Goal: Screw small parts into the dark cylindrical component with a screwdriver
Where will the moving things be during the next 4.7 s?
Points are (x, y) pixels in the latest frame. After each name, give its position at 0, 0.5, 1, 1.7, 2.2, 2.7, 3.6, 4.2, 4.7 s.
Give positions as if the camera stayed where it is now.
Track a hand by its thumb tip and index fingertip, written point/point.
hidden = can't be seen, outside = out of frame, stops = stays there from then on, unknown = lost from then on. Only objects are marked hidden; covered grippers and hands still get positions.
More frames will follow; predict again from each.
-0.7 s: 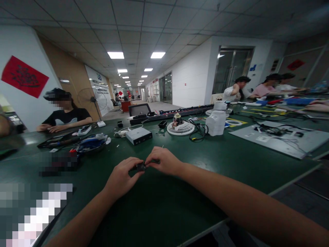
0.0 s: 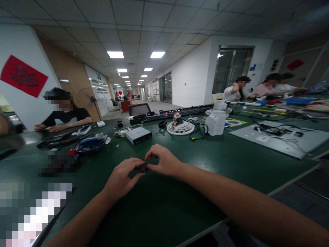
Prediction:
dark cylindrical component: (141, 167) (137, 161) (131, 161) (134, 163) (135, 165) (135, 165) (133, 163) (140, 166) (141, 167)
small screwdriver: (159, 146) (157, 144) (155, 146) (153, 152) (153, 154) (152, 153) (164, 155) (155, 157) (162, 149)
small round metal-rimmed insert: (145, 167) (141, 160) (136, 160) (139, 162) (139, 164) (141, 163) (143, 163) (145, 163) (145, 166)
left hand: (142, 173)/(146, 165) (138, 166)/(139, 158) (134, 164)/(134, 157) (137, 167)/(138, 159) (136, 167)/(138, 160) (137, 168)/(139, 160) (135, 166)/(136, 160) (140, 171)/(143, 163) (143, 173)/(144, 164)
right hand: (147, 167)/(146, 162) (157, 148)/(152, 145) (154, 144)/(152, 143) (153, 150)/(151, 151) (153, 150)/(151, 152) (153, 151)/(151, 152) (145, 180)/(145, 172) (148, 162)/(143, 159) (147, 167)/(144, 167)

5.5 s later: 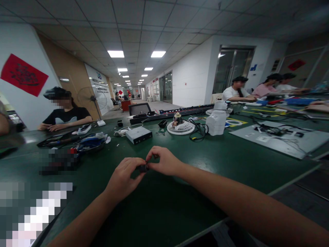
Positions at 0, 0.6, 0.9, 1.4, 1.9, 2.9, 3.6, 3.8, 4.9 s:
dark cylindrical component: (142, 168) (142, 168) (142, 167) (138, 166) (134, 159) (134, 162) (136, 165) stops
small screwdriver: (155, 157) (155, 159) (155, 159) (157, 146) (156, 151) (151, 151) stops
small round metal-rimmed insert: (147, 167) (146, 167) (145, 166) (141, 165) (136, 158) (138, 161) (140, 163) stops
left hand: (143, 172)/(146, 165) (143, 172)/(145, 162) (143, 171)/(142, 158) (139, 168)/(139, 158) (137, 163)/(138, 151) (138, 165)/(139, 153) (139, 168)/(141, 156) stops
right hand: (148, 166)/(147, 163) (148, 167)/(148, 163) (147, 166)/(147, 163) (157, 151)/(150, 147) (148, 158)/(143, 152) (151, 147)/(150, 150) stops

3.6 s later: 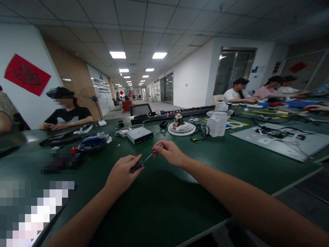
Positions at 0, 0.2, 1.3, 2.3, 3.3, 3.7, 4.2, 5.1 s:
dark cylindrical component: (137, 165) (137, 165) (138, 166) (135, 166) (141, 167) (141, 169) (143, 172) (135, 164)
small screwdriver: (154, 152) (154, 152) (154, 154) (170, 147) (157, 159) (156, 160) (155, 161) (162, 147)
small round metal-rimmed insert: (141, 163) (141, 164) (142, 165) (151, 160) (145, 164) (145, 167) (147, 171) (140, 163)
left hand: (141, 168)/(142, 156) (141, 168)/(143, 156) (141, 169)/(142, 157) (138, 167)/(140, 157) (143, 171)/(146, 159) (145, 174)/(148, 164) (145, 175)/(150, 165) (138, 167)/(139, 158)
right hand: (153, 147)/(153, 150) (153, 147)/(153, 151) (153, 148)/(152, 152) (153, 156)/(149, 153) (148, 162)/(145, 162) (147, 167)/(145, 167) (147, 170)/(151, 167) (153, 148)/(153, 149)

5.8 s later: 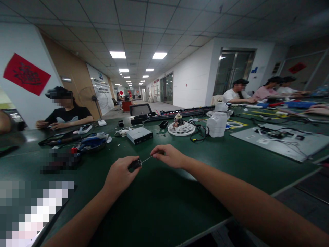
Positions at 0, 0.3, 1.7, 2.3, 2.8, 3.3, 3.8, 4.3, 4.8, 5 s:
dark cylindrical component: (135, 165) (135, 165) (136, 166) (141, 169) (145, 168) (146, 168) (146, 162) (146, 157) (142, 158) (141, 156)
small screwdriver: (153, 156) (153, 154) (164, 155) (162, 150) (155, 156) (157, 154) (170, 132) (167, 138) (164, 143) (164, 142)
small round metal-rimmed insert: (140, 163) (140, 163) hidden hidden hidden hidden hidden (148, 157) (145, 158) (143, 156)
left hand: (138, 167)/(139, 158) (139, 168)/(140, 158) (137, 167)/(141, 158) (143, 174)/(147, 157) (142, 172)/(152, 158) (147, 171)/(152, 157) unknown
right hand: (154, 156)/(150, 155) (153, 155)/(151, 155) (148, 176)/(147, 172) (147, 168)/(145, 167) (147, 172)/(148, 161) (149, 168)/(147, 161) (152, 162)/(143, 155) unknown

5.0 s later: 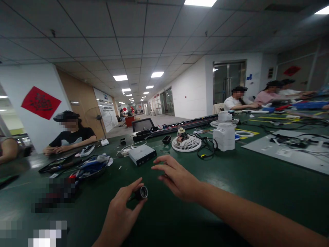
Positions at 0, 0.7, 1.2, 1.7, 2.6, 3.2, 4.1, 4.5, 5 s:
dark cylindrical component: (141, 193) (135, 197) (137, 201) (136, 204) (137, 204) (136, 204) (138, 206) (138, 205) (142, 206)
small screwdriver: (167, 176) (156, 185) (157, 191) (156, 192) (157, 193) (156, 194) (161, 191) (173, 186) (163, 194)
small round metal-rimmed insert: (144, 192) (139, 196) (142, 200) (141, 203) (142, 204) (142, 203) (159, 208) (156, 208) (153, 209)
left hand: (143, 198)/(142, 179) (139, 201)/(141, 188) (142, 205)/(143, 192) (140, 207)/(142, 194) (141, 208)/(142, 195) (141, 208)/(142, 196) (140, 208)/(146, 192) (140, 208)/(144, 192) (145, 210)/(148, 195)
right hand: (161, 178)/(150, 170) (155, 187)/(152, 183) (157, 191)/(154, 190) (155, 191)/(153, 191) (156, 192)/(153, 191) (155, 192)/(153, 192) (156, 196)/(154, 194) (157, 203)/(156, 198) (155, 200)/(148, 199)

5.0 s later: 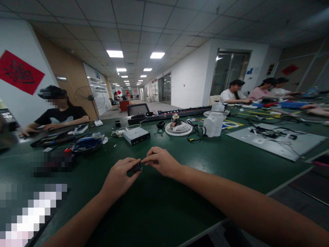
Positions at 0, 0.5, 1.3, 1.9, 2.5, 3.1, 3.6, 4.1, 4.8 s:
dark cylindrical component: (136, 168) (139, 171) (135, 164) (132, 165) (133, 165) (132, 166) (131, 166) (139, 171) (142, 176)
small screwdriver: (154, 161) (161, 152) (157, 146) (149, 155) (149, 157) (161, 145) (164, 164) (157, 158) (154, 161)
small round metal-rimmed insert: (145, 169) (143, 169) (139, 164) (136, 163) (138, 163) (163, 173) (155, 169) (147, 165) hidden
left hand: (138, 171)/(142, 161) (143, 176)/(144, 161) (138, 169)/(137, 153) (136, 169)/(135, 153) (137, 170)/(137, 155) (136, 169)/(137, 156) (137, 167)/(136, 154) (142, 176)/(143, 156) (143, 181)/(149, 164)
right hand: (147, 165)/(141, 163) (144, 170)/(143, 170) (155, 152)/(150, 146) (148, 157)/(147, 156) (148, 157)/(147, 157) (156, 147)/(154, 150) (163, 177)/(162, 172) (149, 166)/(146, 165) (150, 172)/(149, 168)

